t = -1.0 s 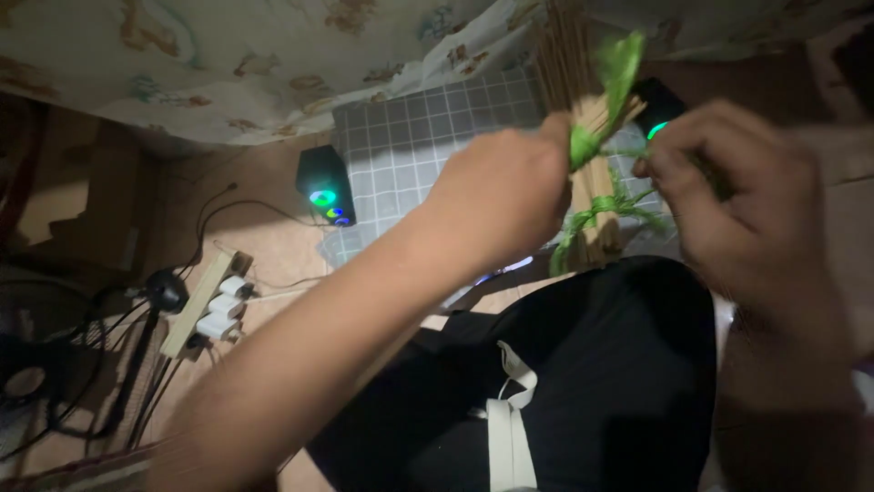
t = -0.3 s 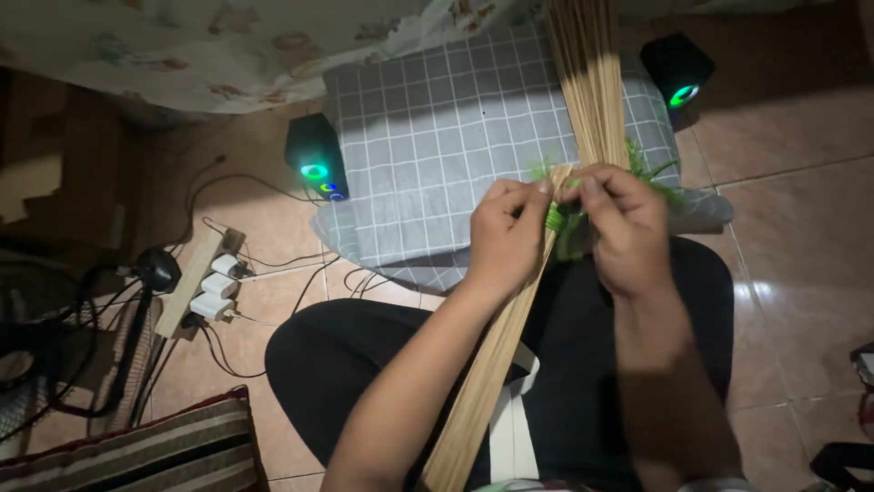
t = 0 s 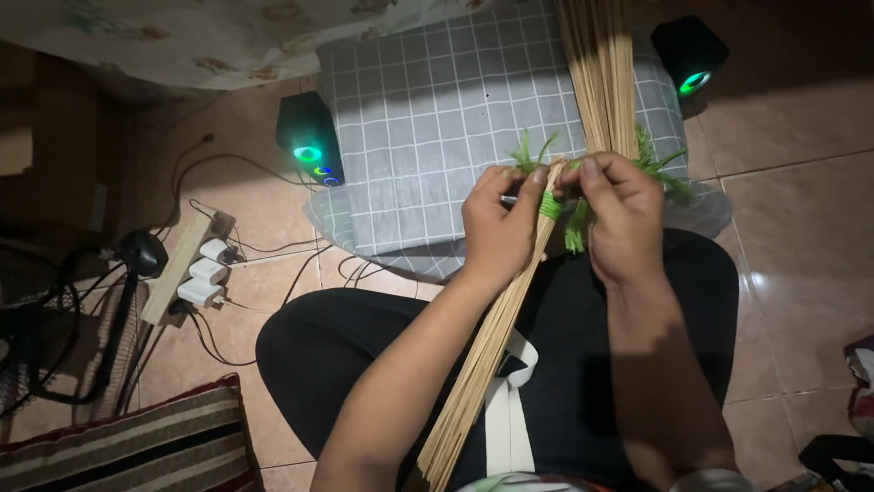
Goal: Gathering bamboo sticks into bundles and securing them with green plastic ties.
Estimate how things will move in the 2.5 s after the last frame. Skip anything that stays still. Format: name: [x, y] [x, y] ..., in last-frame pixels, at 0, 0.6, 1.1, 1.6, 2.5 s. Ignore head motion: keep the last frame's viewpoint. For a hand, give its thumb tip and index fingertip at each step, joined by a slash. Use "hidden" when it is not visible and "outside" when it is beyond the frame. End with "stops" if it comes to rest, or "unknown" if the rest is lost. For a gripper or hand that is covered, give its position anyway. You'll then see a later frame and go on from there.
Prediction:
bundle of bamboo sticks: [493, 332] [483, 347] [485, 333] [485, 331] [484, 341]
green plastic tie: [552, 204] [531, 183] [549, 182] [540, 205] [550, 191]
left hand: [541, 174]/[542, 178] [537, 183]/[540, 181] [532, 172]/[546, 156] [516, 196]/[538, 189] [543, 196]/[544, 175]
right hand: [592, 158]/[569, 175] [551, 200]/[534, 165] [536, 196]/[527, 196] [530, 206]/[529, 195] [553, 158]/[552, 166]

